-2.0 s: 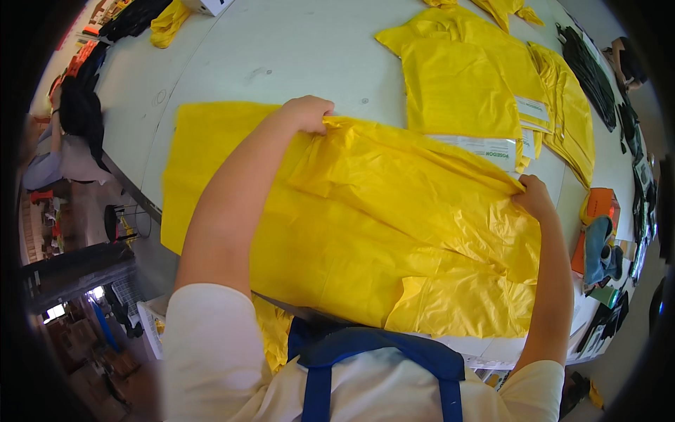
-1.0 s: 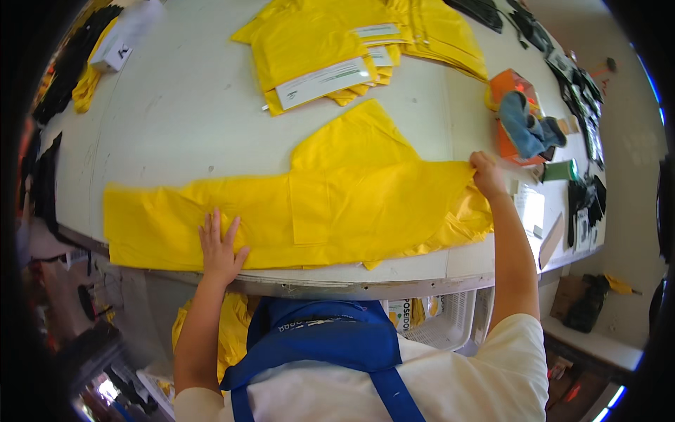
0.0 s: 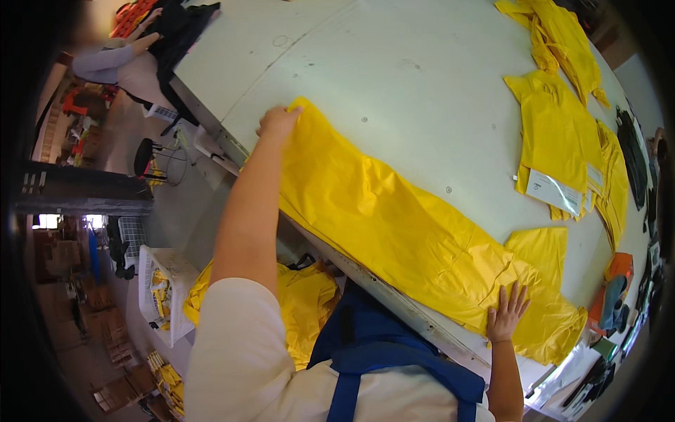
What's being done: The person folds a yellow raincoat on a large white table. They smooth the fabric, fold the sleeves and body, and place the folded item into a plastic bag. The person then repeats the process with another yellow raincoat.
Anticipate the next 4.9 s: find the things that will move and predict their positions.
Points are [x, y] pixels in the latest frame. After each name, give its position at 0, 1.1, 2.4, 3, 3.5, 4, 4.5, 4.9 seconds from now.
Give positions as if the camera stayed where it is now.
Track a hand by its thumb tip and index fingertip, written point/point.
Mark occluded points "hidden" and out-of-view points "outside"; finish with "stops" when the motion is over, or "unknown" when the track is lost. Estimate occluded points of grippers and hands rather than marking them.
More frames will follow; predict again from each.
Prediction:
yellow raincoat: [406, 232] [435, 251] [525, 310] [520, 310] [523, 311] [530, 313] [565, 340] [547, 336]
left hand: [292, 111]/[280, 107] [234, 156]/[268, 99] [440, 304]/[461, 287] [491, 275]/[509, 257] [490, 280]/[507, 256] [512, 282]/[503, 258] [555, 360]/[573, 341] [516, 355]/[531, 324]
right hand: [492, 306]/[504, 287] [428, 308]/[462, 282] [567, 332]/[564, 333] [563, 340]/[564, 340] [531, 313]/[555, 303] [531, 311]/[543, 298] [536, 321]/[542, 305] [526, 317]/[534, 301]

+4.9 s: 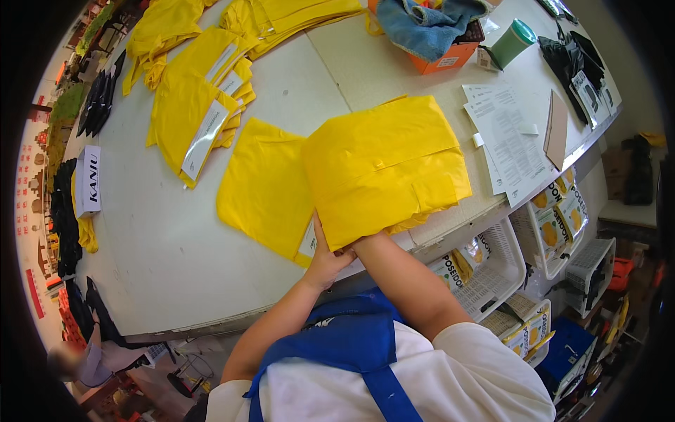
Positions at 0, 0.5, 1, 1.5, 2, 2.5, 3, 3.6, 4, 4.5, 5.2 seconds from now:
yellow raincoat: [385, 169] [376, 172] [353, 187] [353, 190] [352, 203] [322, 214] [358, 167] [361, 165] [340, 198] [312, 262] [318, 227]
yellow pouch bag with white label: [264, 188] [264, 188] [264, 188] [264, 188] [264, 188] [264, 188] [264, 188] [264, 188] [256, 197] [245, 196] [221, 210]
left hand: [355, 243]/[328, 205] [329, 225]/[331, 210] [308, 230]/[330, 210] [340, 230]/[325, 213] [347, 239]/[334, 220] [359, 241]/[360, 230] [348, 251]/[345, 215] [300, 254]/[300, 237] [292, 242]/[292, 229] [261, 238]/[257, 219] [254, 257]/[254, 244]
right hand: [320, 206]/[317, 182] [429, 167]/[450, 143] [413, 212]/[422, 204] [390, 159]/[403, 147] [380, 193]/[377, 169] [357, 265]/[348, 211] [376, 216]/[364, 175] [382, 206]/[373, 173] [370, 228]/[369, 192] [364, 273]/[347, 245] [346, 248]/[349, 213]

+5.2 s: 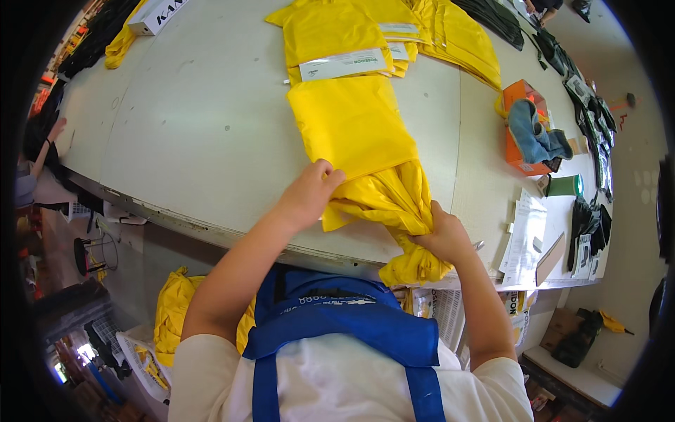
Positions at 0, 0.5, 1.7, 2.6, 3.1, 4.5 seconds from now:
yellow raincoat: [395, 206] [378, 232] [389, 207] [362, 239] [323, 219] [335, 226]
yellow pouch bag with white label: [350, 129] [324, 143] [392, 150] [323, 175] [317, 160] [314, 241]
left hand: [327, 189]/[341, 179] [370, 200]/[369, 184] [353, 234]/[362, 217] [344, 244]/[344, 214] [307, 216]/[296, 193] [325, 203]/[330, 200]
right hand: [411, 236]/[426, 213] [375, 237]/[398, 205] [403, 175]/[406, 161] [353, 196]/[354, 169] [332, 203]/[344, 181] [353, 194]/[353, 175]

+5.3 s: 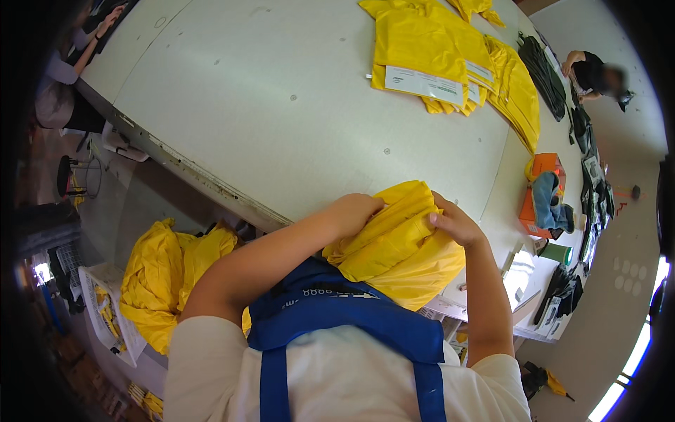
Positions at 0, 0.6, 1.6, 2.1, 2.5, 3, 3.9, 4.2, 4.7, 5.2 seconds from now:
yellow raincoat: [385, 234] [370, 242] [377, 212] [382, 203] hidden hidden hidden hidden hidden hidden
yellow pouch bag with white label: [424, 269] [409, 268] [423, 222] [419, 225] [421, 221] [422, 223] [416, 226] [418, 224] [413, 215] [413, 240]
left hand: [373, 218]/[381, 211] [383, 190]/[380, 185] [353, 229]/[356, 221] [360, 227]/[356, 210] [377, 213]/[377, 202] [400, 225]/[397, 215] [389, 213]/[387, 206] [378, 220]/[375, 217] [360, 252]/[354, 250] [367, 224]/[361, 205]
right hand: [422, 219]/[414, 199] [400, 200]/[405, 193] [362, 243]/[364, 230] [360, 227]/[367, 208] [365, 230]/[376, 198] [403, 219]/[405, 184] [363, 259]/[360, 251] [373, 249]/[375, 246] [384, 219]/[388, 219] [383, 240]/[410, 224]

